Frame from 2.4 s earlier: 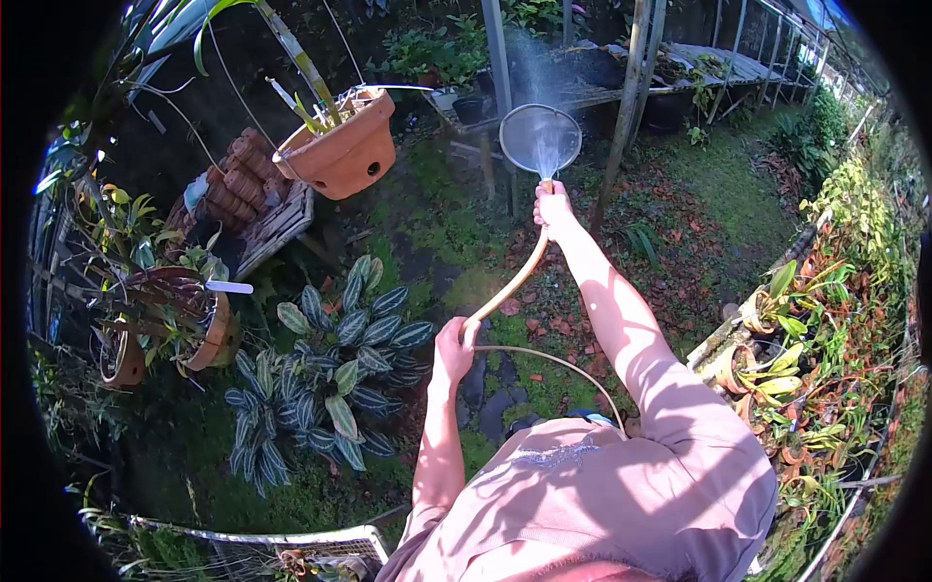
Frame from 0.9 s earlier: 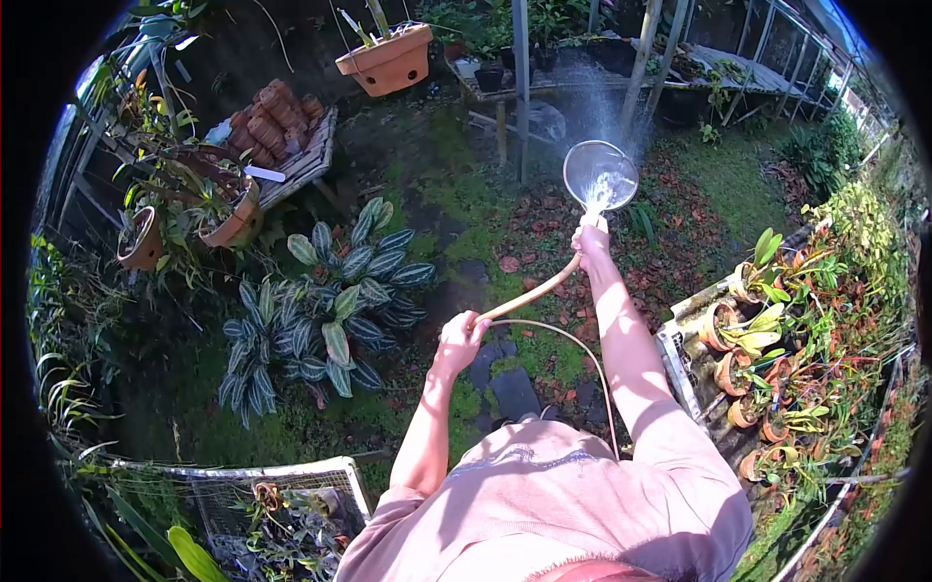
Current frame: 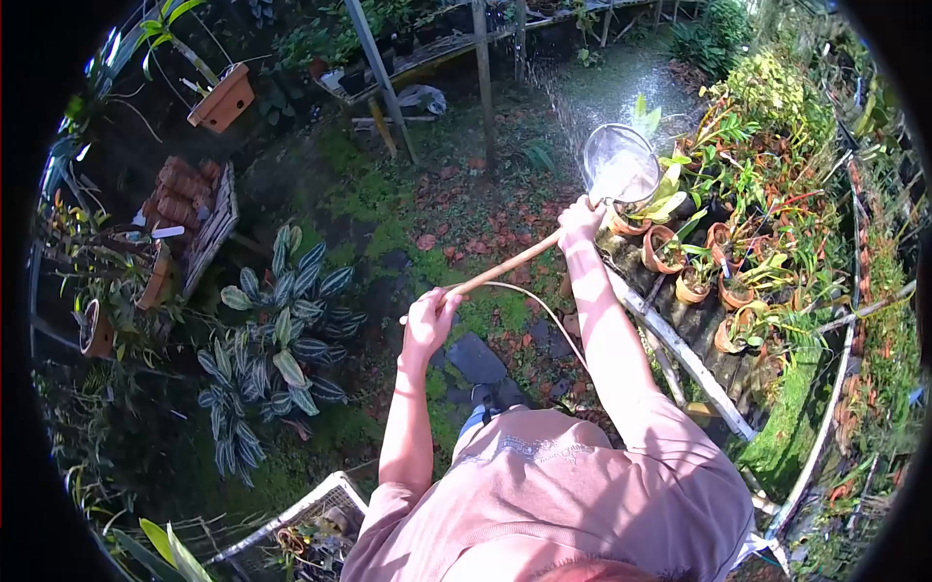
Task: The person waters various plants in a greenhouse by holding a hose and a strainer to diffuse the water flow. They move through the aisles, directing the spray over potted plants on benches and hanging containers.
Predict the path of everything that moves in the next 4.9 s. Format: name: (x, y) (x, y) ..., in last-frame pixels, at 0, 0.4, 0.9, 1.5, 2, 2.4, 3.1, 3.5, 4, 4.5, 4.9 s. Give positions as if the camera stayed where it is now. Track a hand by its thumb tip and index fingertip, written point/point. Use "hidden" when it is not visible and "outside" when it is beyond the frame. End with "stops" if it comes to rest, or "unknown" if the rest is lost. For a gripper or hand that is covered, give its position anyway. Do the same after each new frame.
round mesh strainer: (620, 164) (548, 143) (481, 198) (552, 236) (625, 312) (621, 385) outside outside outside hidden outside
tan garden hose: (507, 266) (499, 302) (490, 395) (550, 452) (628, 463) (619, 537) outside outside outside outside outside
left hand: (460, 298)/(451, 299) (465, 363)/(455, 368) (465, 461)/(457, 463) (537, 517)/(530, 520) (622, 527)/(610, 532) outside outside outside outside outside outside
right hand: (581, 194)/(588, 196) (533, 192)/(538, 192) (487, 272)/(489, 263) (543, 310)/(542, 309) (619, 352)/(622, 351) (614, 430)/(614, 425) outside outside outside outside outside

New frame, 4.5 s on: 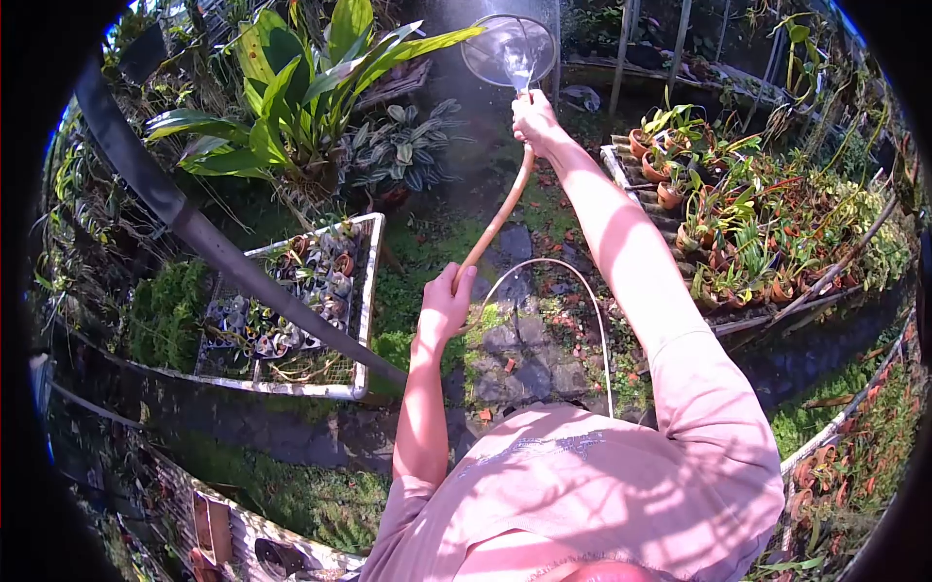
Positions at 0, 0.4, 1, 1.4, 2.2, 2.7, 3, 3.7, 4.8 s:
round mesh strainer: (510, 52) (511, 59) (464, 41) (462, 48) (472, 53) (493, 33) (493, 30) (534, 52) (789, 330)
tan garden hose: (502, 215) (498, 222) (467, 208) (455, 206) (509, 191) (501, 172) (498, 168) (537, 185) (661, 365)
left hand: (471, 270)/(463, 288) (468, 278)/(457, 294) (440, 268)/(433, 287) (423, 264)/(418, 279) (490, 237)/(480, 251) (485, 223)/(475, 239) (479, 222)/(469, 238) (507, 235)/(496, 248) (613, 352)/(605, 345)
right hand: (514, 103)/(517, 100) (513, 109)/(517, 103) (471, 96)/(473, 87) (467, 101)/(469, 92) (493, 96)/(491, 90) (495, 77)/(498, 74) (494, 76)/(497, 72) (537, 96)/(540, 93) (745, 344)/(750, 348)

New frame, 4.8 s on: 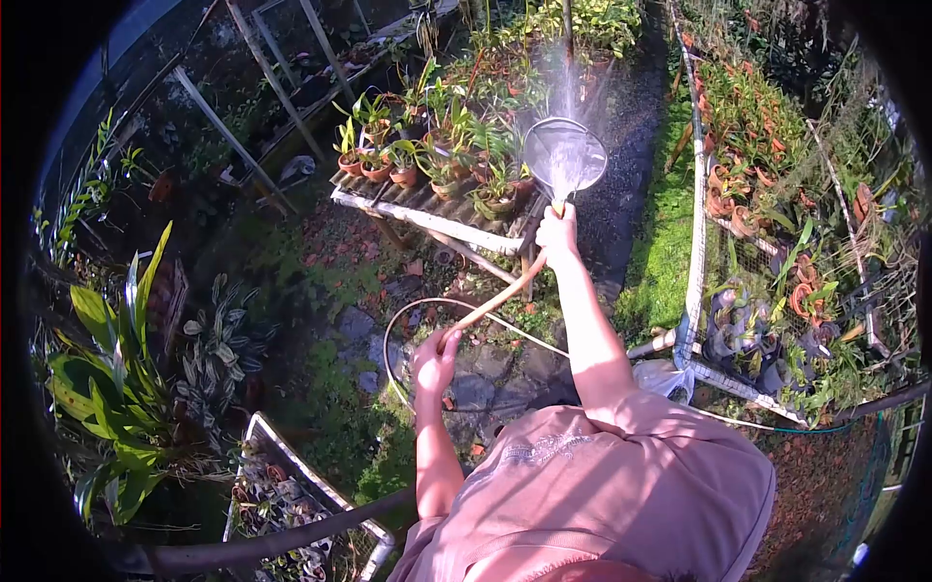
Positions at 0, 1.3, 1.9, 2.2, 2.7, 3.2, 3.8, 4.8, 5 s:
round mesh strainer: (565, 157) (588, 162) (656, 95) (672, 54) (637, 41) (559, 45) (591, 30) (682, 13) (707, 51)
tan garden hose: (502, 297) (552, 318) (613, 254) (686, 232) (669, 227) (596, 269) (609, 248) (670, 210) (687, 206)
left hand: (457, 334)/(451, 334) (511, 360)/(501, 370) (586, 319)/(574, 324) (669, 291)/(655, 292) (666, 310)/(652, 318) (607, 370)/(590, 374) (587, 336)/(572, 348) (657, 288)/(620, 309) (687, 270)/(652, 293)
right hand: (545, 207)/(553, 204) (583, 217)/(585, 214) (636, 137)/(640, 135) (679, 111)/(678, 106) (644, 102)/(639, 91) (564, 118)/(561, 104) (600, 101)/(597, 87) (672, 73)/(674, 68) (698, 101)/(696, 83)

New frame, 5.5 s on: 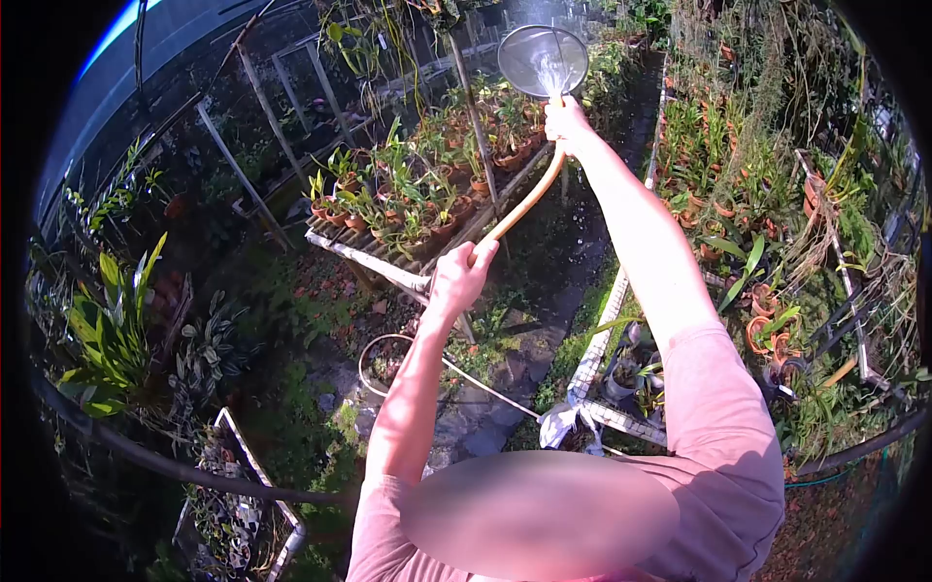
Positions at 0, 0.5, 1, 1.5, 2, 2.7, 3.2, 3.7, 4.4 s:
round mesh strainer: (543, 63) (559, 96) (500, 120) (473, 155) (494, 145) (520, 46) (529, 48) (517, 46) (585, 37)
tan garden hose: (530, 199) (533, 216) (478, 234) (423, 259) (441, 241) (484, 133) (489, 129) (490, 129) (510, 141)
left hand: (494, 245)/(473, 267) (499, 253)/(480, 274) (439, 269)/(427, 288) (379, 282)/(373, 295) (397, 262)/(389, 275) (444, 151)/(434, 167) (450, 144)/(440, 160) (452, 145)/(441, 161) (461, 166)/(459, 180)
right hand: (543, 105)/(549, 102) (553, 137)/(557, 131) (500, 160)/(505, 158) (465, 190)/(471, 190) (485, 178)/(493, 175) (518, 77)/(523, 75) (524, 76)/(529, 76) (518, 75)/(522, 74) (568, 73)/(577, 72)

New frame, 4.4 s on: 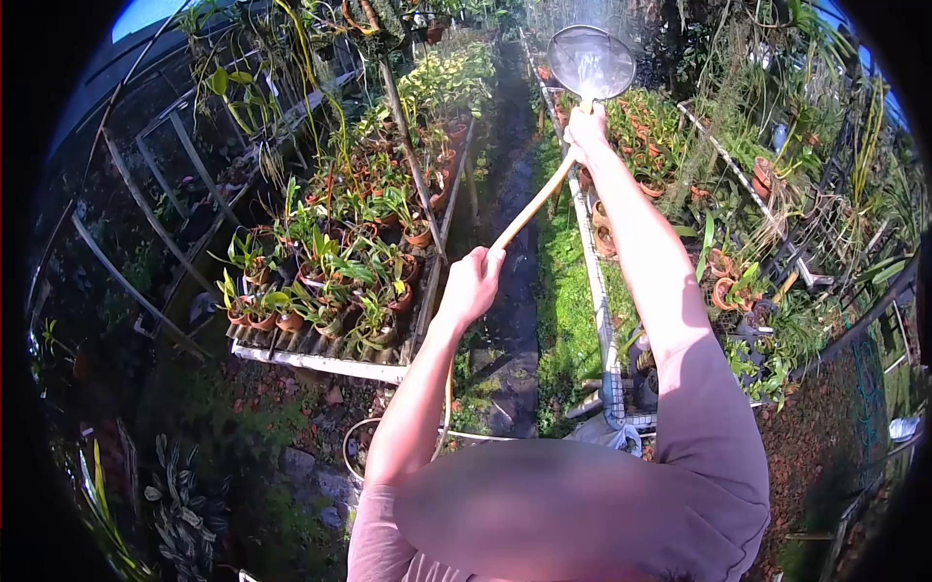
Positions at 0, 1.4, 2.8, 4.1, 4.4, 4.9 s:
round mesh strainer: (591, 64) (591, 93) (583, 211) hidden hidden (567, 335)
tan garden hose: (536, 202) (541, 221) (549, 327) (540, 541) (566, 526) (610, 518)
left hand: (500, 251)/(492, 267) (503, 265)/(491, 277) (511, 372)/(504, 374) outside outside outside
right hand: (572, 106)/(580, 104) (577, 134)/(582, 132) (572, 240)/(576, 240) (483, 386)/(480, 390) (532, 350)/(531, 351) (563, 360)/(566, 358)

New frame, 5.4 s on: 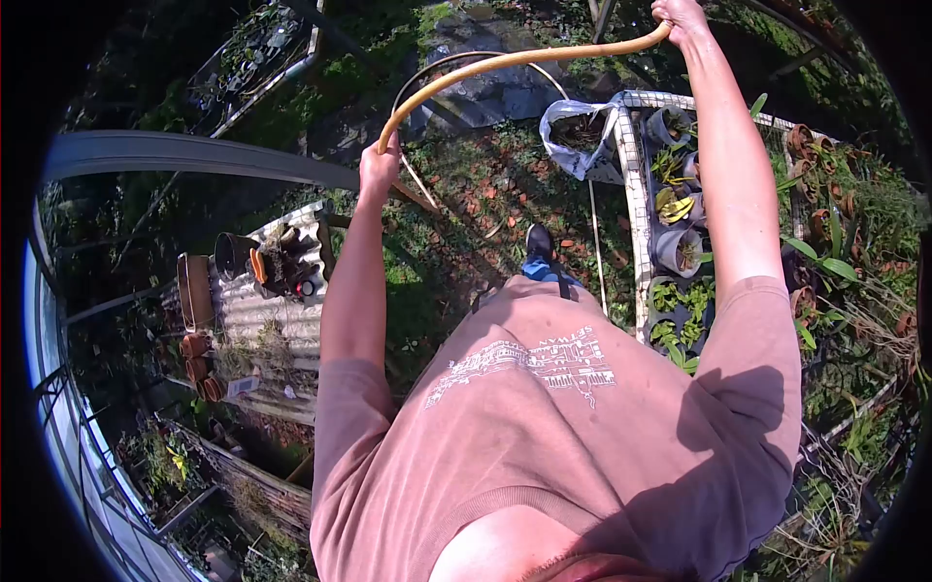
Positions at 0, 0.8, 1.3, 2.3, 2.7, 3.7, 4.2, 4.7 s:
round mesh strainer: outside (733, 51) (748, 47) (803, 260) (825, 355) (775, 313) (740, 332) (837, 450)
tan garden hose: (518, 58) (577, 171) (609, 208) (598, 321) (651, 354) (604, 386) (555, 423) (621, 486)
left hand: (395, 132)/(398, 153) (451, 208)/(447, 213) (516, 244)/(497, 254) (496, 314)/(480, 314) (567, 322)/(546, 316) (516, 378)/(500, 372) (475, 434)/(460, 426) (532, 504)/(517, 485)
right hand: outside (712, 70)/(718, 73) (716, 95)/(720, 95) (741, 274)/(745, 274) (777, 355)/(779, 354) (722, 340)/(724, 335) (678, 362)/(685, 356) (781, 446)/(790, 435)

